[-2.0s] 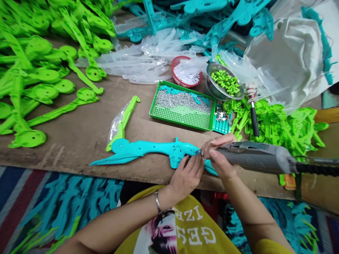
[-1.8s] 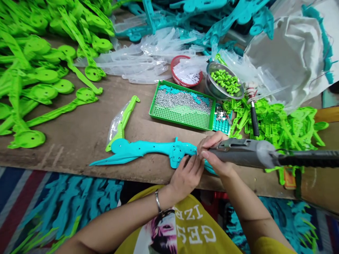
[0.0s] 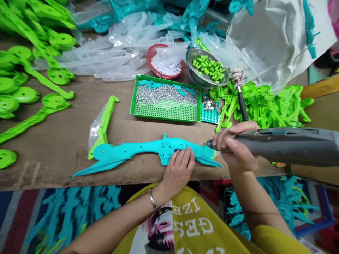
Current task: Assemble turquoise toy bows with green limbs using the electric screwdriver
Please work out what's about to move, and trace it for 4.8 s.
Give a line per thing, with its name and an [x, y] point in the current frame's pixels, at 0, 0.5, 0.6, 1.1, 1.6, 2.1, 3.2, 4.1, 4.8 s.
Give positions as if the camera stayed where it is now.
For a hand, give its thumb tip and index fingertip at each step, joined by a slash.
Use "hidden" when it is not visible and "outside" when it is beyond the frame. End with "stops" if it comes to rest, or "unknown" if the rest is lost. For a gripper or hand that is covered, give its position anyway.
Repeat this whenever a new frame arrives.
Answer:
turquoise toy bow with green limbs: [166, 147] [163, 149] [163, 149] [163, 150] [163, 143] stops
grey electric screwdriver: [278, 146] [246, 142] [238, 141] [222, 141] [228, 105] [202, 87] [190, 129] [190, 87] [203, 152]
left hand: [189, 163]/[193, 154] [180, 175]/[184, 171] [171, 172]/[170, 166] [167, 164]/[161, 151] [166, 159]/[162, 145] [166, 159]/[158, 144] [168, 160]/[161, 143] stops
right hand: [231, 140]/[237, 131] [199, 144]/[203, 133] [193, 144]/[197, 133] [183, 144]/[188, 137] [187, 112]/[192, 103] [175, 88]/[181, 84] [153, 144]/[162, 134] [164, 92]/[171, 88] [170, 157]/[173, 147]

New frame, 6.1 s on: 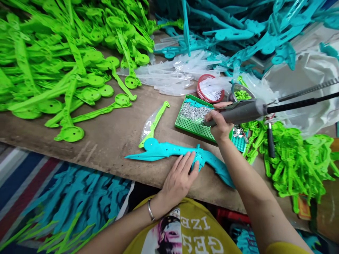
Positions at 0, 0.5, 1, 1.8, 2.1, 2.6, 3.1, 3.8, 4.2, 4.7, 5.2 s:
turquoise toy bow with green limbs: [199, 156] [193, 160] [191, 159] [202, 162] [201, 164] [194, 162] [194, 159] [202, 163] [217, 163] [221, 164] [197, 169]
grey electric screwdriver: [238, 114] [234, 157] [225, 153] [237, 113] [244, 117] [206, 152] [233, 144] [264, 136] stops
left hand: [192, 172]/[198, 163] [197, 180]/[203, 171] [197, 179]/[203, 173] [195, 179]/[203, 171] [195, 179]/[203, 171] [198, 183]/[203, 174] [197, 180]/[201, 175] [163, 163]/[169, 151] [159, 156]/[170, 150] [151, 151]/[162, 147] [169, 159]/[179, 151]
right hand: [214, 110]/[218, 107] [200, 158]/[203, 147] [191, 158]/[193, 148] [211, 110]/[214, 110] [216, 114]/[219, 114] [179, 155]/[182, 146] unknown

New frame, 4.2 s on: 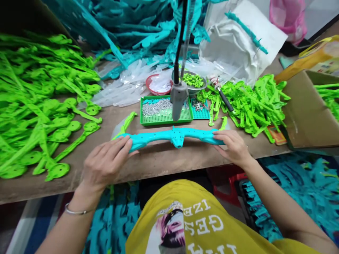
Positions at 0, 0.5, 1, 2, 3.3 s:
turquoise toy bow with green limbs: [177, 135] [174, 133] [172, 149] [179, 177] [183, 189]
cloth-wrapped hammer with black handle: [223, 95] [223, 95] [223, 95] [244, 98] [265, 161]
left hand: [131, 152]/[133, 142] [117, 149]/[123, 141] [150, 154]/[155, 145] [156, 188]/[168, 173] [158, 203]/[173, 185]
right hand: [214, 145]/[213, 139] [215, 142]/[213, 139] [214, 142]/[212, 139] [244, 108]/[241, 103] [258, 168]/[255, 156]

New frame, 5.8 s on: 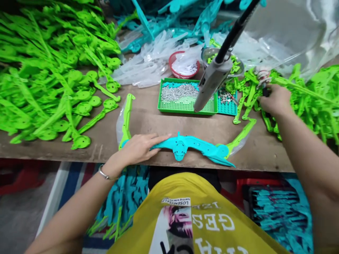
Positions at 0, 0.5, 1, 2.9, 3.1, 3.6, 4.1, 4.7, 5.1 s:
left hand: [159, 147]/[171, 134] [156, 143]/[167, 132] [157, 143]/[169, 132] [163, 148]/[174, 135] [164, 149]/[173, 137] [165, 148]/[173, 136] [165, 148]/[173, 136] [176, 156]/[177, 133] [217, 157]/[218, 159]
right hand: [258, 90]/[267, 87] [190, 150]/[186, 135] [190, 146]/[185, 136] [216, 92]/[215, 90] [208, 126]/[204, 126] [212, 145]/[208, 144] [210, 144]/[205, 143] [234, 156]/[237, 149] [226, 174]/[228, 172]

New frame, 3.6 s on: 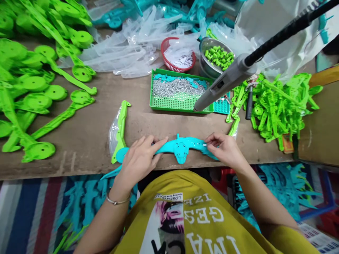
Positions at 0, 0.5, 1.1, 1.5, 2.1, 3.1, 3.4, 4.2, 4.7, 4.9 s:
turquoise toy bow with green limbs: [180, 147] [181, 147] [184, 147] [170, 149] [171, 144] [178, 143] [171, 152] [177, 151] [182, 140] [178, 143]
left hand: [160, 151]/[167, 138] [160, 151]/[167, 138] [175, 162]/[176, 137] [216, 158]/[215, 159] [218, 161]/[211, 159] [126, 160]/[136, 156] [129, 160]/[140, 153] [138, 158]/[143, 153] [126, 147]/[132, 145] [120, 144]/[130, 141]
right hand: [208, 146]/[205, 144] [207, 144]/[201, 144] [228, 155]/[231, 148] [222, 173]/[223, 171] [224, 141]/[224, 148] [155, 148]/[144, 139] [142, 154]/[140, 137] [108, 150]/[124, 150] [208, 144]/[202, 132] [202, 150]/[197, 139]

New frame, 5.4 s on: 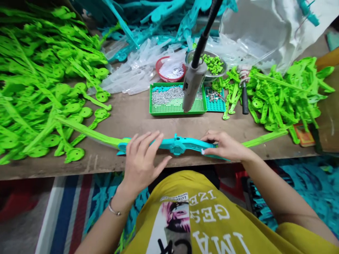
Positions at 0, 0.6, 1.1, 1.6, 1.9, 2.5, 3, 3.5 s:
turquoise toy bow with green limbs: [177, 146] [152, 170] [151, 173] [151, 170] [155, 156] [159, 154] [126, 184] [120, 188]
left hand: [169, 159]/[163, 143] [144, 179]/[150, 161] [145, 186]/[150, 179] [134, 176]/[140, 165] [152, 160]/[153, 141] [174, 155]/[171, 150] [129, 183]/[123, 174] [123, 188]/[117, 180]
right hand: [203, 153]/[200, 147] [204, 178]/[197, 161] [207, 168]/[205, 166] [200, 165]/[195, 147] [190, 151]/[187, 143] [181, 153]/[179, 146] [166, 176]/[158, 172] [176, 161]/[176, 142]

